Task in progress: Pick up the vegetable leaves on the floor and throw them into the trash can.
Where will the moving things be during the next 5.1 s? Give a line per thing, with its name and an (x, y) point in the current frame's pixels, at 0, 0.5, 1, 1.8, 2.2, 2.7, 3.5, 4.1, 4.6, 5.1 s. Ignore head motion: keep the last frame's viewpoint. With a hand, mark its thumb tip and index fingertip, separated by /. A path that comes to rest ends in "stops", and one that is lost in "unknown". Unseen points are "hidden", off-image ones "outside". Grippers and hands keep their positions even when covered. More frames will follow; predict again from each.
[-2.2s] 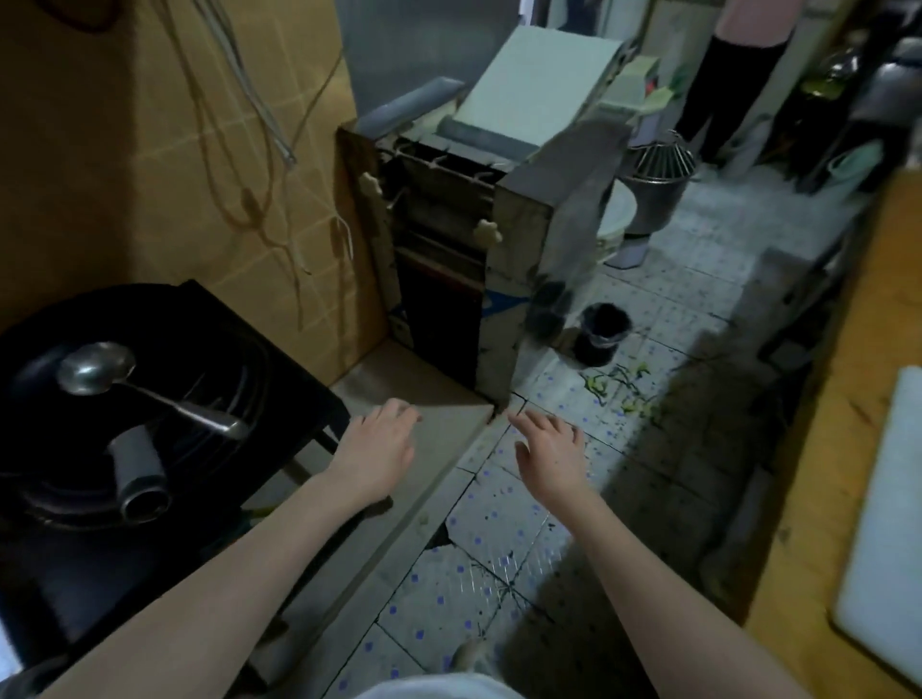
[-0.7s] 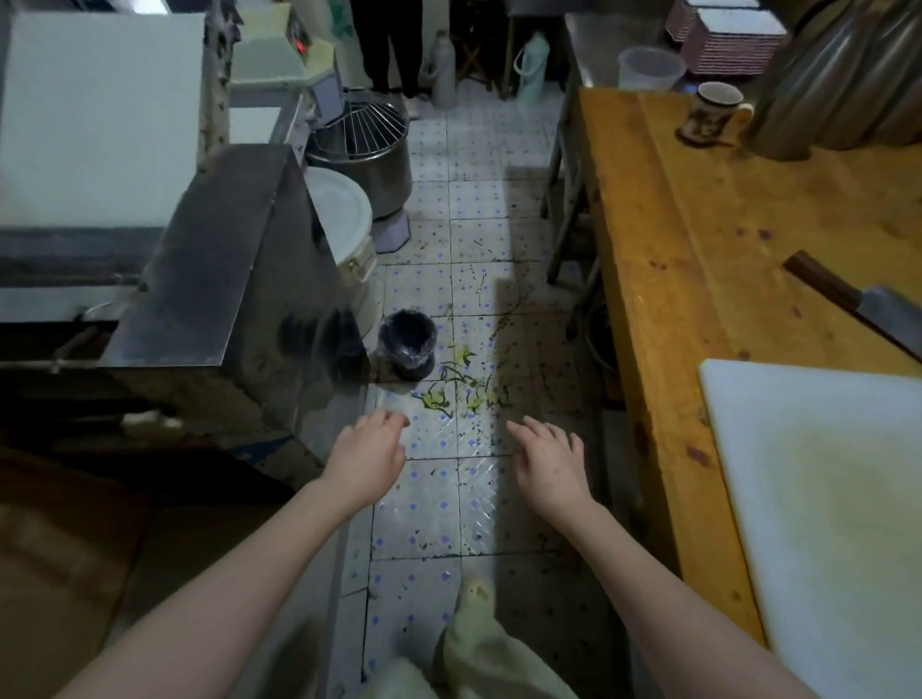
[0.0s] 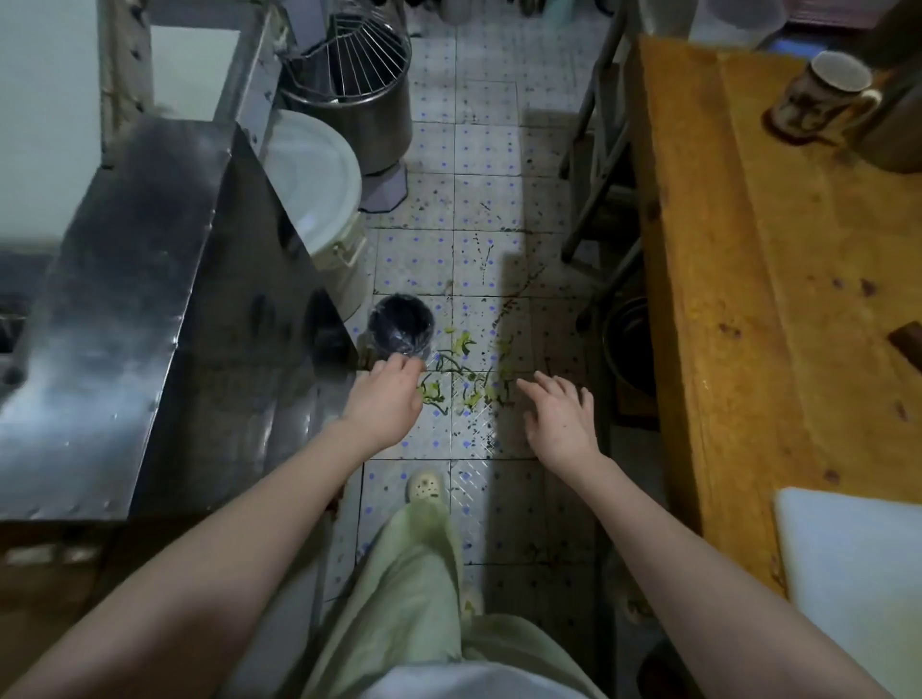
light green leaf with dark stems: (432, 393) (432, 393) (432, 393) (432, 393) (432, 393) (429, 399) (419, 400) (411, 404) (414, 399) (436, 381)
small bunch of green leaf scraps: hidden hidden (435, 391) (435, 391) (435, 391) (435, 391) (435, 391) (435, 393) (440, 392) (462, 373)
left hand: (414, 385)/(419, 361) (415, 299)/(418, 283) (416, 339)/(419, 326) (420, 382)/(423, 374) (417, 391)/(426, 381) (417, 399)/(426, 388) (404, 408)/(414, 398) (397, 414)/(407, 399) (403, 398)/(411, 391) (425, 386)/(432, 373)
right hand: (533, 409)/(520, 373) (506, 320)/(497, 292) (496, 341)/(489, 322) (481, 369)/(474, 355) (477, 375)/(469, 361) (477, 383)/(469, 370) (448, 390)/(438, 381) (445, 400)/(430, 387) (450, 394)/(439, 389) (466, 373)/(461, 370)

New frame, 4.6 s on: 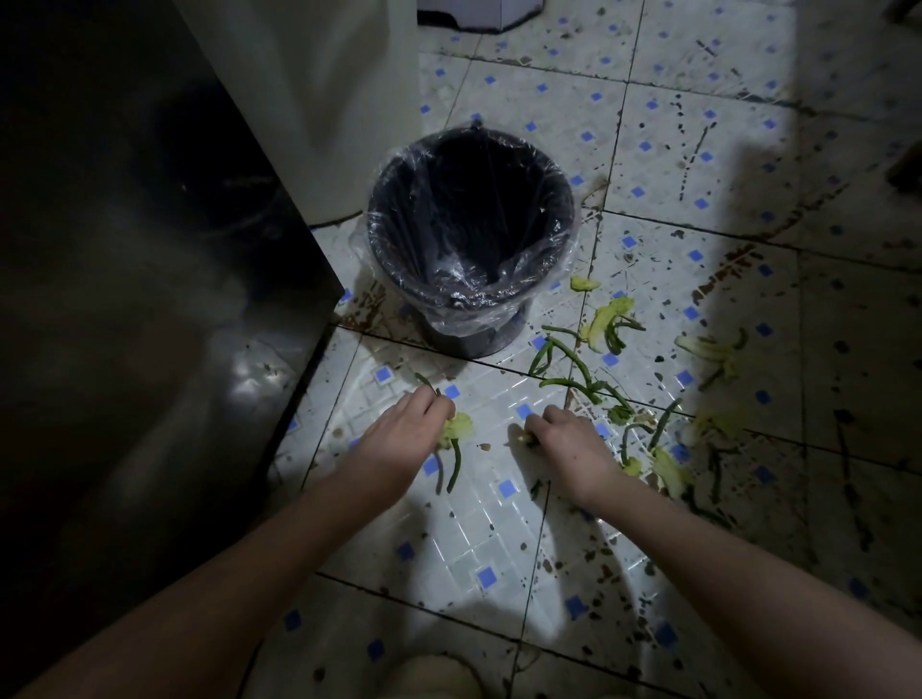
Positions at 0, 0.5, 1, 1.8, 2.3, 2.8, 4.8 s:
light green leaf with dark stems: (455, 432) (526, 402) (567, 297) (464, 278) stops
small bunch of green leaf scraps: (529, 435) (612, 403) (636, 320) (513, 214) hidden hidden hidden
bunch of curved green stems: (565, 363) (565, 363) (565, 363) (565, 363) (565, 363) (565, 363) (561, 383)
left hand: (424, 433)/(451, 417) (497, 416)/(528, 381) (532, 305)/(569, 274) (408, 238)/(431, 197) (465, 234)/(478, 196) (638, 271)/(656, 247) (560, 356)/(561, 374)
right hand: (556, 450)/(528, 425) (629, 406)/(613, 392) (672, 309)/(656, 299) (519, 224)/(501, 204) (586, 250)/(571, 221) (730, 332)/(718, 303) (609, 393)/(603, 375)

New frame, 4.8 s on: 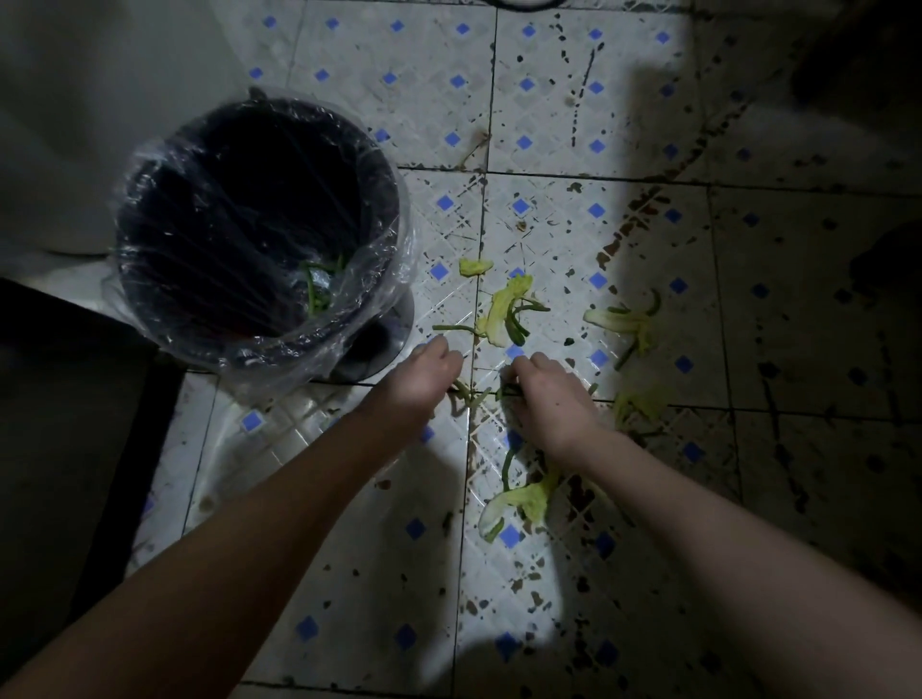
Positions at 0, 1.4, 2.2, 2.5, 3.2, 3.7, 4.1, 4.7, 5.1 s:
bunch of curved green stems: (461, 392) (444, 394) (523, 318) (415, 226) (276, 307) hidden hidden hidden hidden
yellow-green leaf with dark stems: (507, 310) (495, 349) (551, 261) (535, 221) (343, 210) hidden hidden hidden hidden
pale leaf strip with stems: (624, 323) (624, 323) hidden hidden hidden hidden hidden (614, 323) (598, 319)
left hand: (453, 361)/(455, 386) (405, 381)/(424, 374) (421, 309)/(476, 293) (326, 229)/(364, 207) (160, 283)/(209, 239) (192, 274)/(240, 227) (393, 237)/(439, 196) (453, 328)/(481, 314) (454, 327)/(474, 311)
right hand: (515, 396)/(507, 374) (534, 363)/(505, 336) (607, 283)/(559, 243) (590, 252)/(535, 204) (356, 234)/(302, 180) (406, 230)/(374, 162) (614, 279)/(593, 222) (624, 343)/(620, 307) (604, 340)/(595, 306)

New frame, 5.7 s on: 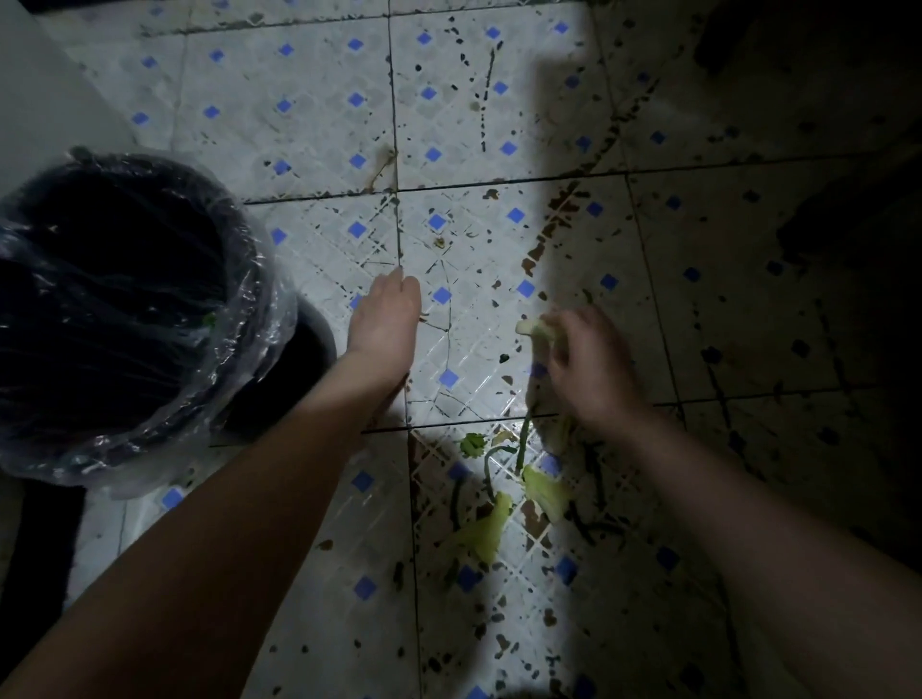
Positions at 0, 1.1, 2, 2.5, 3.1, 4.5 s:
small yellow-green leaf piece: hidden (446, 342) (453, 348) (403, 276) (144, 371) hidden
pale leaf strip with stems: (537, 330) (538, 325) (549, 344) (535, 288) (299, 240) (187, 356)
left hand: (388, 314)/(405, 294) (401, 349)/(430, 325) (402, 368)/(435, 341) (292, 303)/(359, 241) outside (337, 366)/(353, 317)
right hand: (554, 351)/(547, 318) (561, 374)/(556, 330) (577, 356)/(563, 351) (563, 310)/(545, 297) (270, 268)/(252, 246) (557, 406)/(537, 344)

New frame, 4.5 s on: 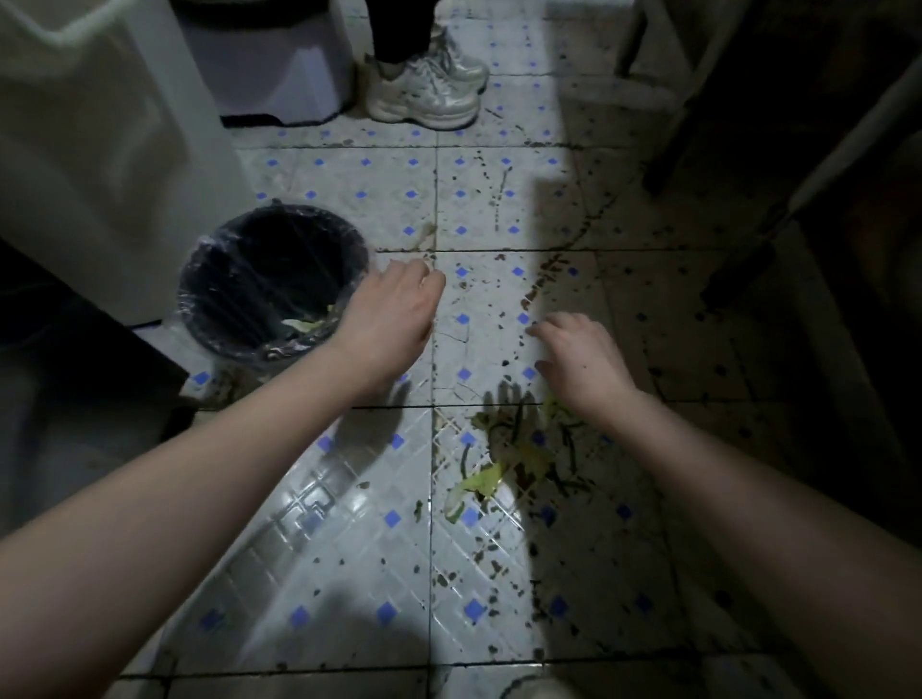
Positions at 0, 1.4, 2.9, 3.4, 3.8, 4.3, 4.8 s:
dark green stems with small leaf: (478, 435) (478, 435) (492, 438) (485, 450) (478, 461) (470, 462) (468, 476)
pale green leaf scrap: (559, 414) (572, 416) (567, 437) stops
left hand: (413, 313)/(424, 288) (465, 433)/(478, 411) (481, 428)/(510, 399) (489, 444)/(515, 414) (480, 445)/(482, 448) (471, 443)/(474, 446) (489, 459)/(490, 449)
right hand: (538, 358)/(527, 322) (587, 428)/(570, 405) (582, 434)/(570, 427) (582, 436)/(570, 431) (575, 440)/(571, 438) (573, 438)/(570, 435) (572, 439)/(563, 429)

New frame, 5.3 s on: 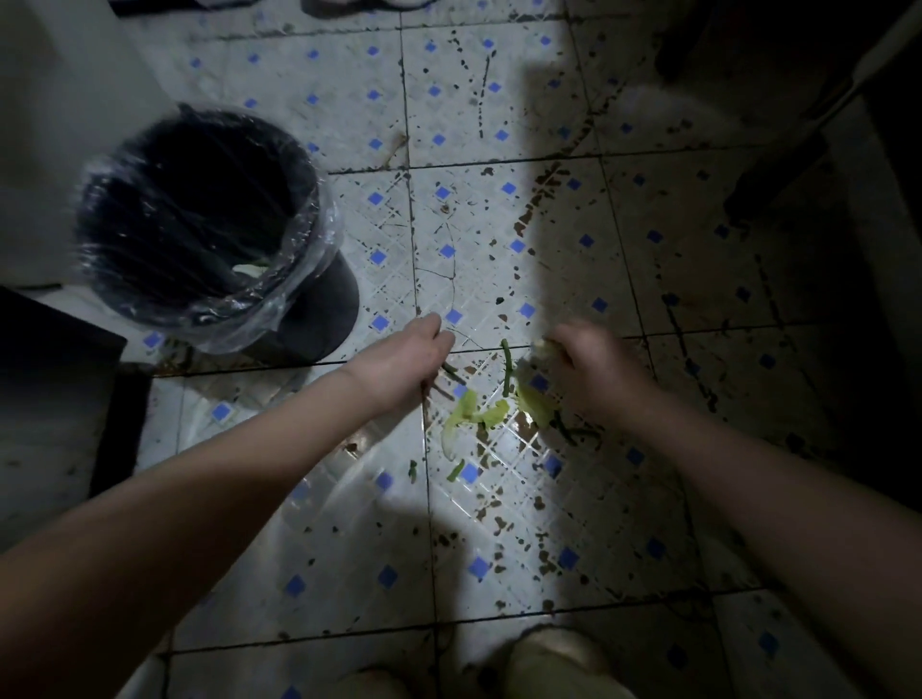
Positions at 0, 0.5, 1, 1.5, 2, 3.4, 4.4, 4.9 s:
dark green stems with small leaf: (451, 373) (372, 215) hidden hidden hidden hidden hidden hidden
pale green leaf scrap: (543, 349) (487, 233) (323, 198) (229, 210) hidden hidden hidden hidden
broad light green leaf: (470, 414) (470, 414) (470, 414) (470, 414) (470, 414) (470, 414) (495, 405) (504, 403)
green leaf and stem scraps: (534, 402) (534, 402) (534, 402) (534, 402) (534, 402) (510, 389) (531, 400) (556, 403)
left hand: (406, 368)/(435, 351) (308, 215)/(338, 195) (138, 264)/(143, 235) (136, 288)/(163, 253) (178, 240)/(200, 202) (429, 392)/(451, 371) (469, 402)/(474, 395) (503, 412)/(501, 388)
right hand: (568, 354)/(545, 343) (515, 233)/(493, 224) (349, 200)/(329, 190) (257, 208)/(223, 171) (350, 217)/(327, 180) (523, 380)/(498, 363) (534, 407)/(542, 398) (576, 404)/(566, 404)

